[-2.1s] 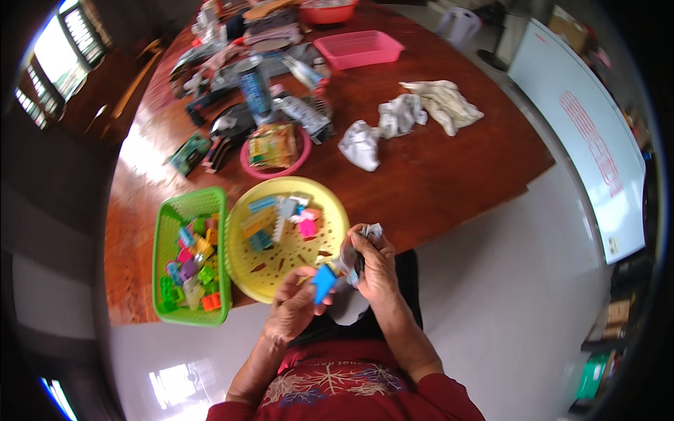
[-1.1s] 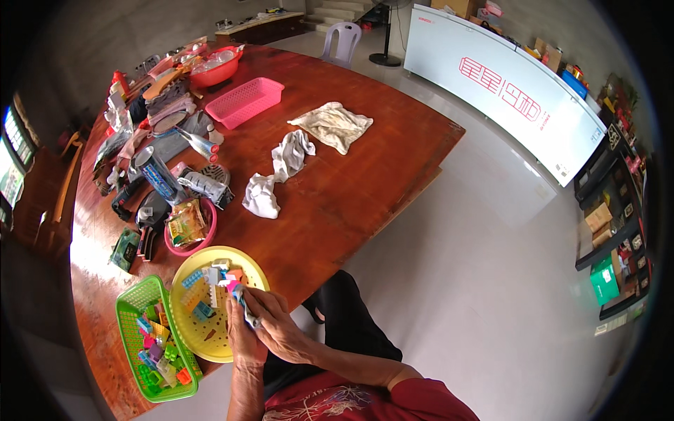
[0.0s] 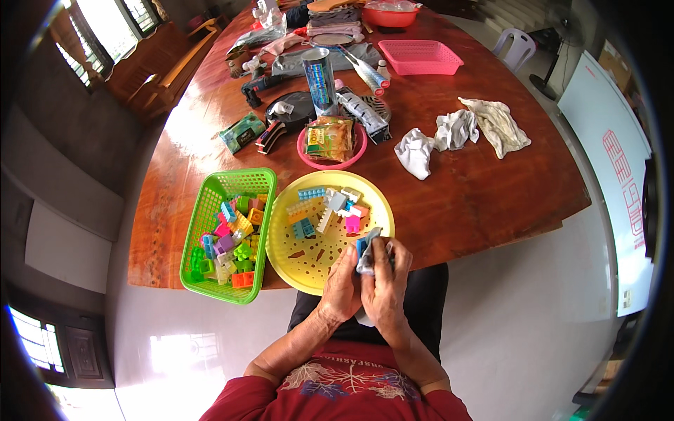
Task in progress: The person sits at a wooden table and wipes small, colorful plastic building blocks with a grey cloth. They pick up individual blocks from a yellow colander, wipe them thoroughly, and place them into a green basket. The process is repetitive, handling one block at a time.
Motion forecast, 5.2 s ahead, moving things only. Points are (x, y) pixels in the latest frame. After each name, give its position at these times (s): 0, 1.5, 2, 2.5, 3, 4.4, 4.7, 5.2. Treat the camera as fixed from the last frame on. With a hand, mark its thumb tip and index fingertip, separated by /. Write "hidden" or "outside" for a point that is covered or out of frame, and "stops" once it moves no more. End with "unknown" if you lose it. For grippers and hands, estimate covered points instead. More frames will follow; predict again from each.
grey cloth: (369, 256) (378, 264) (391, 263) (373, 282) (382, 282) (358, 285) (352, 264) (365, 265)
long blue block: (360, 247) (363, 243) (365, 258) (360, 256) (365, 275) (356, 252) (350, 251) (341, 248)
left hand: (356, 250)/(371, 238) (355, 245)/(360, 242) (365, 260)/(370, 254) (356, 251)/(359, 233) (370, 281)/(357, 256) (338, 250)/(361, 236) (343, 250)/(355, 240) (350, 251)/(361, 234)
right hand: (366, 265)/(377, 238) (370, 264)/(374, 258) (381, 263)/(388, 252) (368, 285)/(372, 270) (379, 277)/(378, 269) (365, 294)/(365, 274) (357, 279)/(356, 250) (368, 273)/(371, 241)

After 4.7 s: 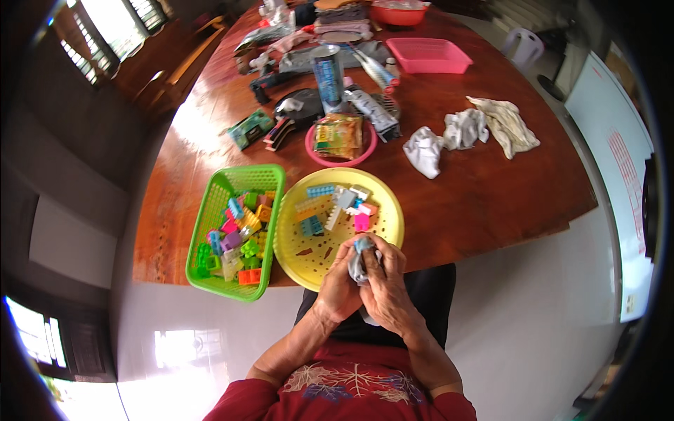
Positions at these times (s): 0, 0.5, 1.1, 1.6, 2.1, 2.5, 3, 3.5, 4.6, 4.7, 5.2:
grey cloth: (360, 262) (374, 264) (411, 271) (413, 275) (368, 239) (372, 259) (367, 272) (380, 247) (380, 265) (380, 271) (390, 265)
long blue block: (360, 249) (351, 246) (230, 213) (227, 220) stops
long cream block: (333, 218) (333, 218) (333, 218) (347, 223) (363, 229) (378, 235) (366, 242) hidden (370, 248) (369, 251) (374, 251)
left hand: (352, 248)/(364, 238) (359, 250)/(370, 233) (244, 219)/(226, 202) (327, 215)/(325, 203) (359, 245)/(370, 229) (371, 253)/(381, 234) (363, 250)/(373, 232) (365, 250)/(378, 234) (363, 247)/(372, 236) (362, 249)/(373, 236) (367, 256)/(374, 240)
right hand: (365, 278)/(365, 249) (377, 272)/(380, 239) (414, 279)/(416, 261) (416, 284)/(422, 261) (367, 251)/(371, 227) (377, 268)/(377, 246) (370, 284)/(370, 256) (376, 261)/(382, 240) (376, 268)/(380, 250) (372, 275)/(376, 262) (382, 262)/(388, 248)

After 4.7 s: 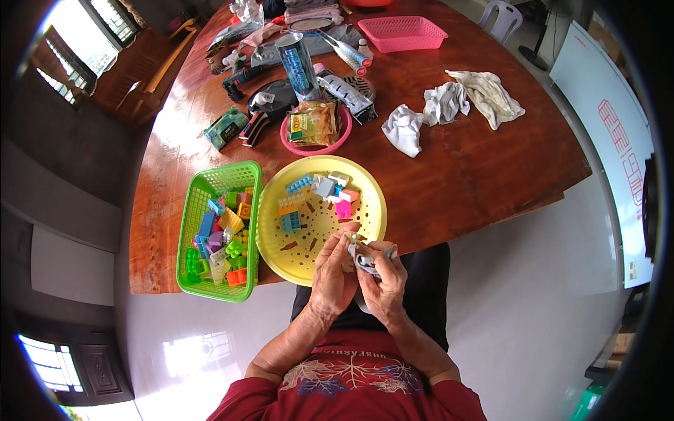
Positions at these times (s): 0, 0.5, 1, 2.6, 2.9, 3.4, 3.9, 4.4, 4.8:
grey cloth: (365, 260) (374, 253) (371, 259) (359, 281) (379, 269) (359, 269) (358, 258) (358, 251) (363, 281)
long cream block: (351, 240) (355, 240) (354, 239) (349, 248) (347, 251) (343, 249) (338, 252) (339, 249) (340, 246)
left hand: (344, 238)/(354, 224) (350, 245)/(355, 228) (350, 241)/(357, 223) (340, 240)/(343, 231) (337, 238)/(343, 230) (332, 236)/(344, 231) (335, 246)/(348, 251) (334, 236)/(342, 235) (326, 230)/(335, 228)
right hand: (357, 264)/(360, 251) (366, 250)/(370, 235) (365, 256)/(366, 242) (357, 283)/(353, 269) (375, 265)/(378, 254) (353, 273)/(357, 260) (352, 261)/(350, 245) (352, 252)/(354, 237) (362, 285)/(360, 271)

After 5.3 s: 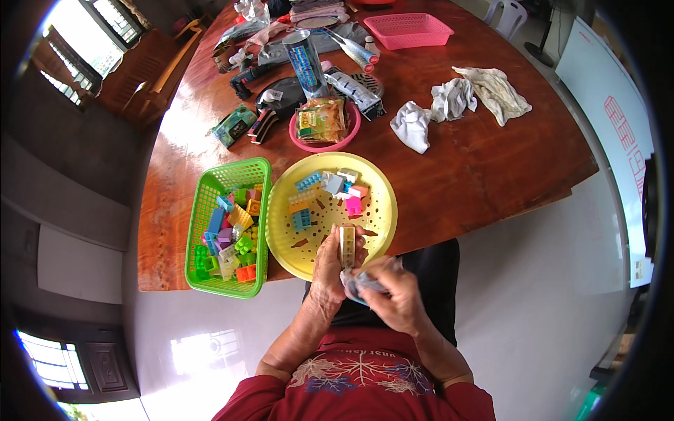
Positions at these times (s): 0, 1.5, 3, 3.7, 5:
grey cloth: (360, 283) (379, 255) (372, 270) (380, 277) (367, 284)
long cream block: (347, 245) (355, 258) (350, 251) (354, 258) (349, 253)
left hand: (333, 227)/(352, 230) (342, 237)/(354, 239) (337, 239)/(344, 237) (340, 244)/(348, 242) (342, 243)/(343, 238)
right hand: (362, 286)/(360, 268) (376, 253)/(386, 245) (373, 266)/(375, 253) (363, 274)/(372, 262) (353, 283)/(362, 265)

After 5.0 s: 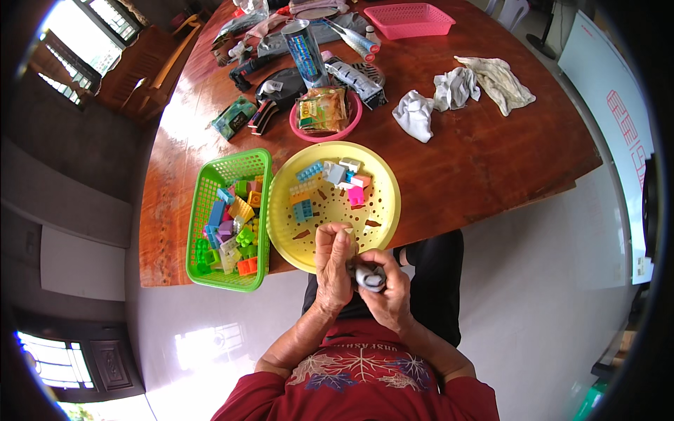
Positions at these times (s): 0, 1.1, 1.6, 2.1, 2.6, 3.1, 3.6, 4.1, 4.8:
grey cloth: (370, 277) (374, 260) (356, 273) (362, 244) (356, 290) (400, 267) (407, 268) (386, 250) (394, 255)
long cream block: (351, 245) (359, 233) (349, 244) (302, 241) (260, 237) (226, 233) (225, 251) stops
bright pink block: (356, 195) (356, 195) (356, 195) (356, 195) (356, 195) (356, 195) (355, 193) (365, 231) (371, 245)
left hand: (344, 235)/(346, 230) (349, 235)/(352, 229) (333, 230)/(345, 230) (338, 229)/(347, 227) (287, 222)/(292, 217) (247, 224)/(227, 215) (364, 199)/(346, 190) (370, 247)/(360, 227) (366, 257)/(368, 232)
right hand: (356, 276)/(365, 257) (361, 258)/(368, 244) (353, 273)/(355, 263) (359, 246)/(364, 232) (355, 293)/(354, 281) (398, 265)/(399, 259) (409, 270)/(409, 261) (378, 245)/(386, 234) (388, 248)/(392, 239)

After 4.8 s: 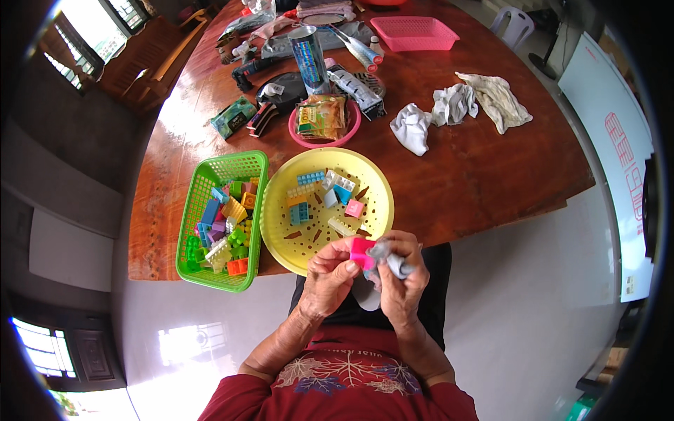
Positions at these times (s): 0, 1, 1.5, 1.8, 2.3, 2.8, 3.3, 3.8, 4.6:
grey cloth: (384, 263) (383, 264) (384, 251) (374, 271) (374, 278) (385, 266) (362, 270) (375, 283) (371, 272)
bright pink block: (362, 253) (365, 259) (350, 253) (353, 253) (359, 257) (343, 255) (346, 254) (361, 263) (350, 257)
left hand: (356, 264)/(360, 240) (367, 269)/(363, 253) (337, 250)/(340, 241) (345, 255)/(345, 246) (356, 264)/(353, 250) (334, 256)/(334, 248) (341, 257)/(340, 249) (362, 275)/(347, 248) (353, 271)/(339, 244)
right hand: (379, 256)/(383, 248) (371, 261)/(381, 246) (379, 261)/(388, 238) (358, 275)/(375, 249) (366, 284)/(365, 270) (396, 252)/(396, 243) (353, 282)/(350, 254) (376, 279)/(371, 269) (361, 280)/(359, 263)

